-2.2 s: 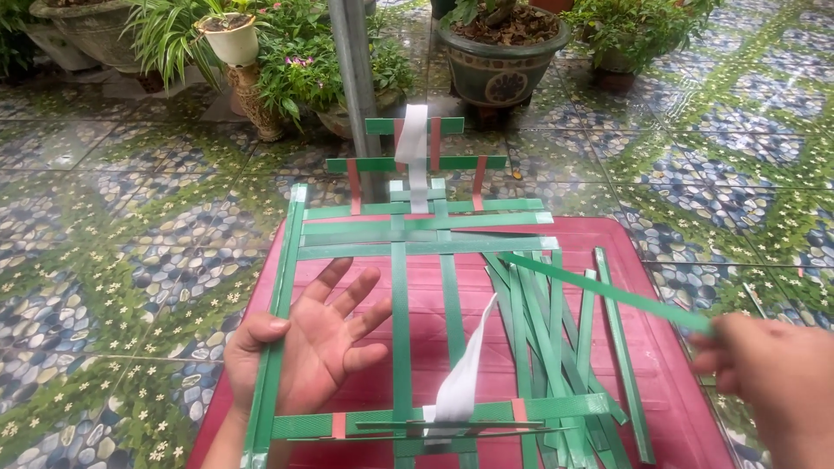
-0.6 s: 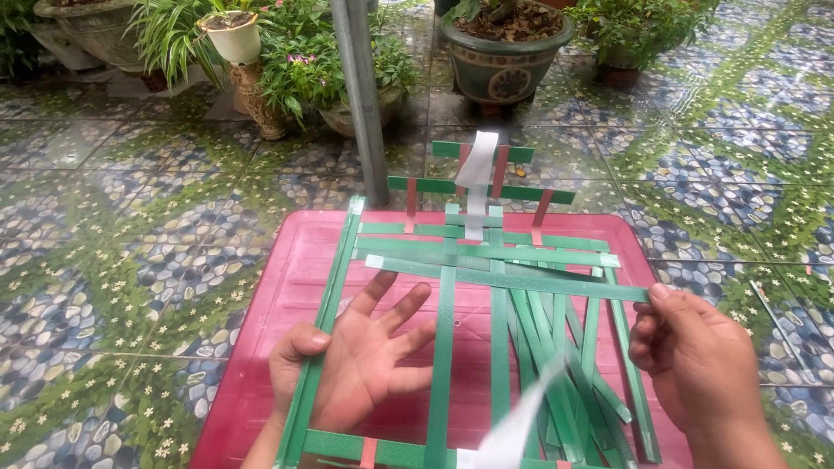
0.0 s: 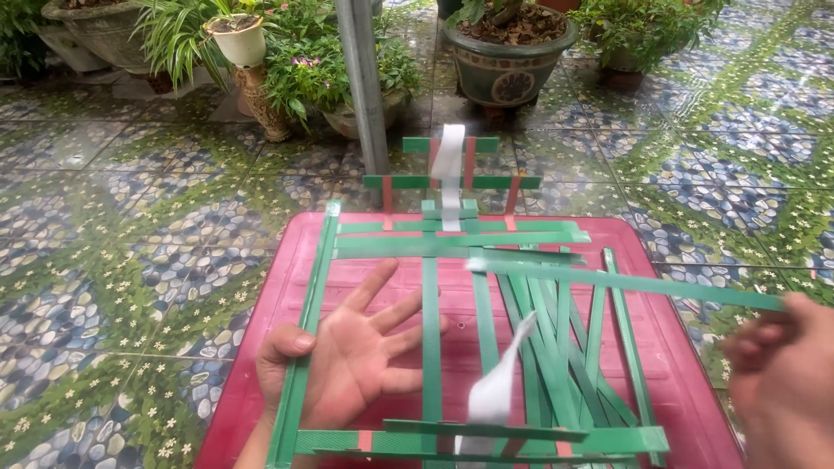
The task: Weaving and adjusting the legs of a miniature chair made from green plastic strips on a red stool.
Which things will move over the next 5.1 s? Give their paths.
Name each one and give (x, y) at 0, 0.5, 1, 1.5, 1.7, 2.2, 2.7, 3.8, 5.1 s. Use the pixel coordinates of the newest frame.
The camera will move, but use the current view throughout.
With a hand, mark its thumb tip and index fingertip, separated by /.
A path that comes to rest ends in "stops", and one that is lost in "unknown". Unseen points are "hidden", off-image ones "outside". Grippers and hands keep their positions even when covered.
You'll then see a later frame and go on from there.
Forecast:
green woven chair frame with white and pink strips: (456, 319) (440, 311) (457, 332) (470, 347) (455, 339) (451, 335) (480, 356) (431, 326) (501, 352)
folded green edge strip: (306, 334) (291, 329) (305, 330) (313, 331) (299, 337) (299, 330) (322, 333) (276, 326) (345, 334)
green plastic strip: (625, 283) (665, 276) hidden hidden hidden hidden hidden hidden hidden
green plastic strip: (459, 251) (436, 241) (452, 256) (516, 279) (609, 292) (568, 313) (524, 335) stops
green plastic strip: (463, 240) (441, 230) (462, 242) (487, 256) (467, 246) (454, 242) (496, 276) (648, 332) hidden
left hand: (313, 347)/(402, 263) (299, 340)/(379, 256) (311, 350)/(400, 263) (315, 366)/(412, 270) (306, 358)/(398, 260) (306, 360)/(397, 256) (317, 381)/(423, 288) (282, 361)/(375, 256) (342, 393)/(445, 302)
right hand: (793, 298)/(778, 323) (789, 304)/(762, 326) (628, 326)/(605, 320) (658, 304)/(653, 316) (767, 294)/(758, 296) (709, 321)/(701, 348) (641, 298)/(625, 316) (805, 408)/(767, 357) (613, 310)/(578, 316)

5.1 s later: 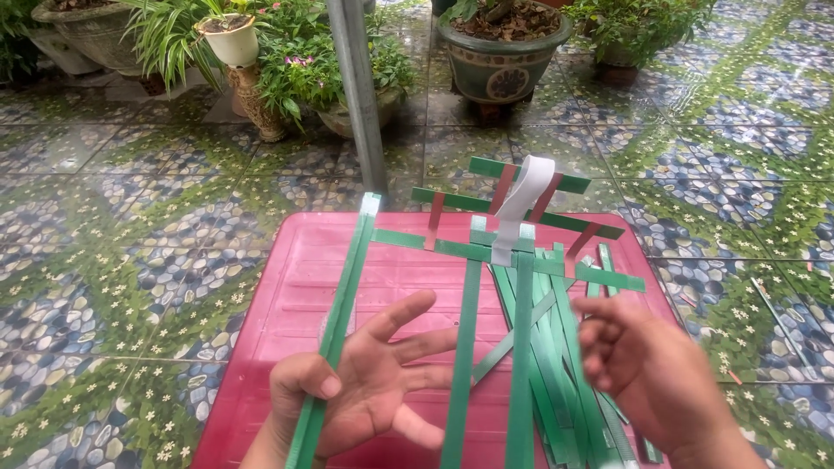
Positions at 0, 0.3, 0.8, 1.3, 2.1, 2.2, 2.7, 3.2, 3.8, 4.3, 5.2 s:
green woven chair frame with white and pink strips: (494, 352) (514, 367) (565, 350) (601, 330) (581, 308) (581, 309) (576, 308) (538, 327) (408, 301) (310, 298) (339, 304)
folded green edge strip: (335, 336) (364, 336) (396, 303) (374, 293) hidden hidden hidden hidden hidden hidden hidden
left hand: (332, 396)/(437, 302) (371, 394)/(454, 318) (390, 316)/(402, 304) (379, 308)/(391, 294) (419, 328)/(466, 319) (423, 331)/(468, 321) (461, 398)/(469, 341) (419, 428)/(443, 410) (328, 410)/(352, 381) (258, 391)/(259, 389) (300, 379)/(302, 373)
right hand: (607, 307)/(573, 313) (540, 351)/(522, 359) (594, 329)/(571, 334) (641, 314)/(616, 314) (624, 300)/(601, 297) (621, 301)/(598, 296) (621, 300)/(607, 295) (584, 318)/(571, 310) (555, 339)/(517, 332) (530, 368)/(500, 353) (633, 333)/(622, 319)

